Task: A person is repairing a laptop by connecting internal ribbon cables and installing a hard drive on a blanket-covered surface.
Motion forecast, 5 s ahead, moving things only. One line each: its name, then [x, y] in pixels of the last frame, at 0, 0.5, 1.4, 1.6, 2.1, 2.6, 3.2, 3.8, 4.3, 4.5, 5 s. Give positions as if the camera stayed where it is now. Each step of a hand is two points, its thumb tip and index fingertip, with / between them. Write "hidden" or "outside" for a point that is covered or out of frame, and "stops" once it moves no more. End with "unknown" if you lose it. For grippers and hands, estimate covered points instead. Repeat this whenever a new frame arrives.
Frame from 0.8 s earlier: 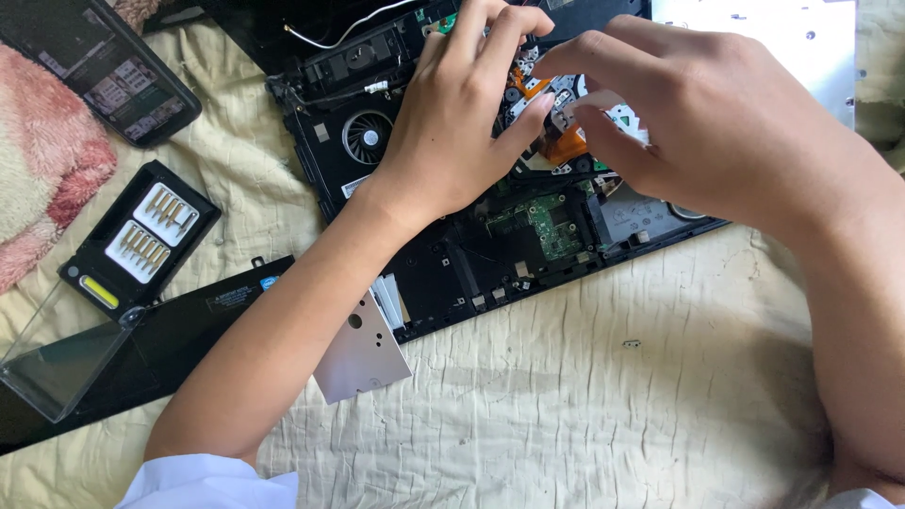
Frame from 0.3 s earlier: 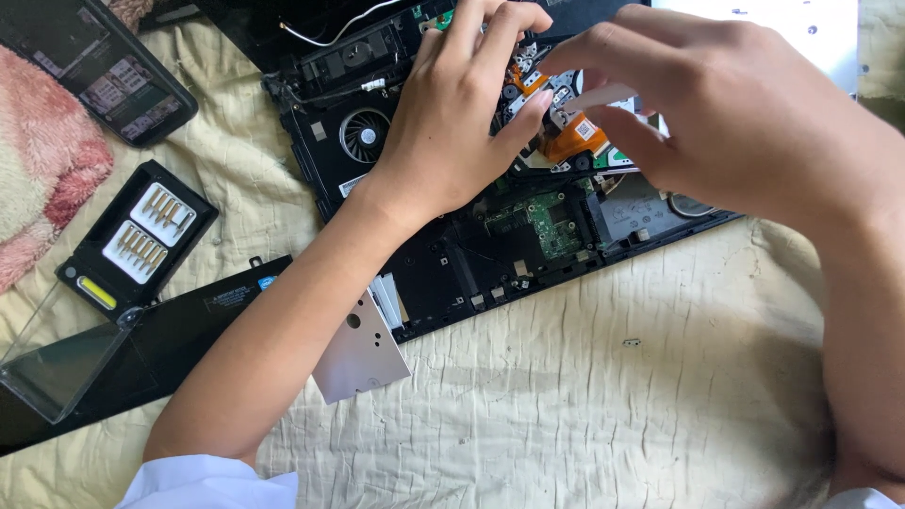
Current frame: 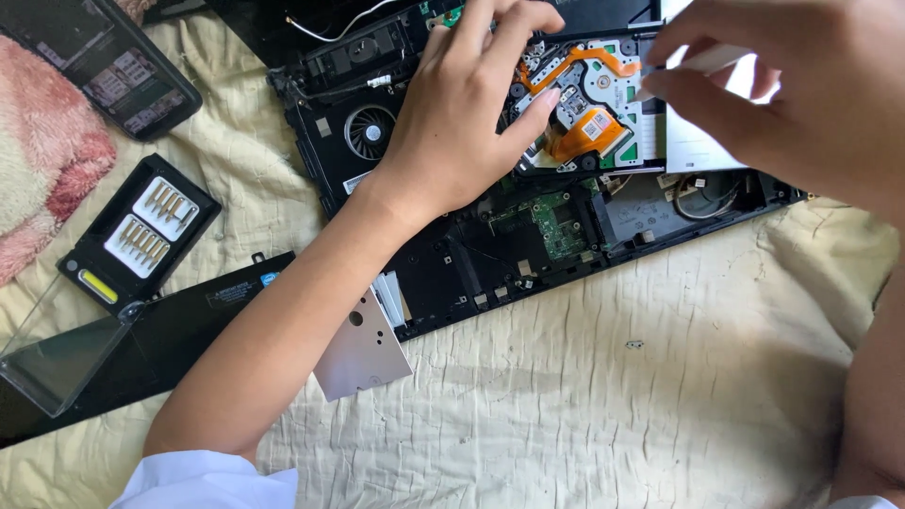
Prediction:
small white screwdriver: [701, 65] [667, 80] [650, 95] [652, 93] [660, 85] [651, 84] [646, 94] [809, 117] [719, 152] [711, 153] [694, 159]
left hand: [552, 90]/[551, 34] [557, 94]/[559, 38] [561, 106]/[565, 37] [564, 106]/[561, 38] [559, 110]/[585, 40] [559, 109]/[592, 43] [568, 106]/[577, 27] [559, 115]/[575, 20] [560, 116]/[573, 18] [561, 117]/[574, 24] [560, 101]/[596, 45]
right hand: [657, 77]/[652, 71] [630, 86]/[643, 84] [651, 103]/[623, 82] [643, 102]/[629, 74] [635, 87]/[619, 73] [638, 90]/[627, 73] [637, 94]/[612, 77] [735, 143]/[658, 73] [702, 162]/[620, 89] [699, 160]/[616, 94] [694, 159]/[623, 99]

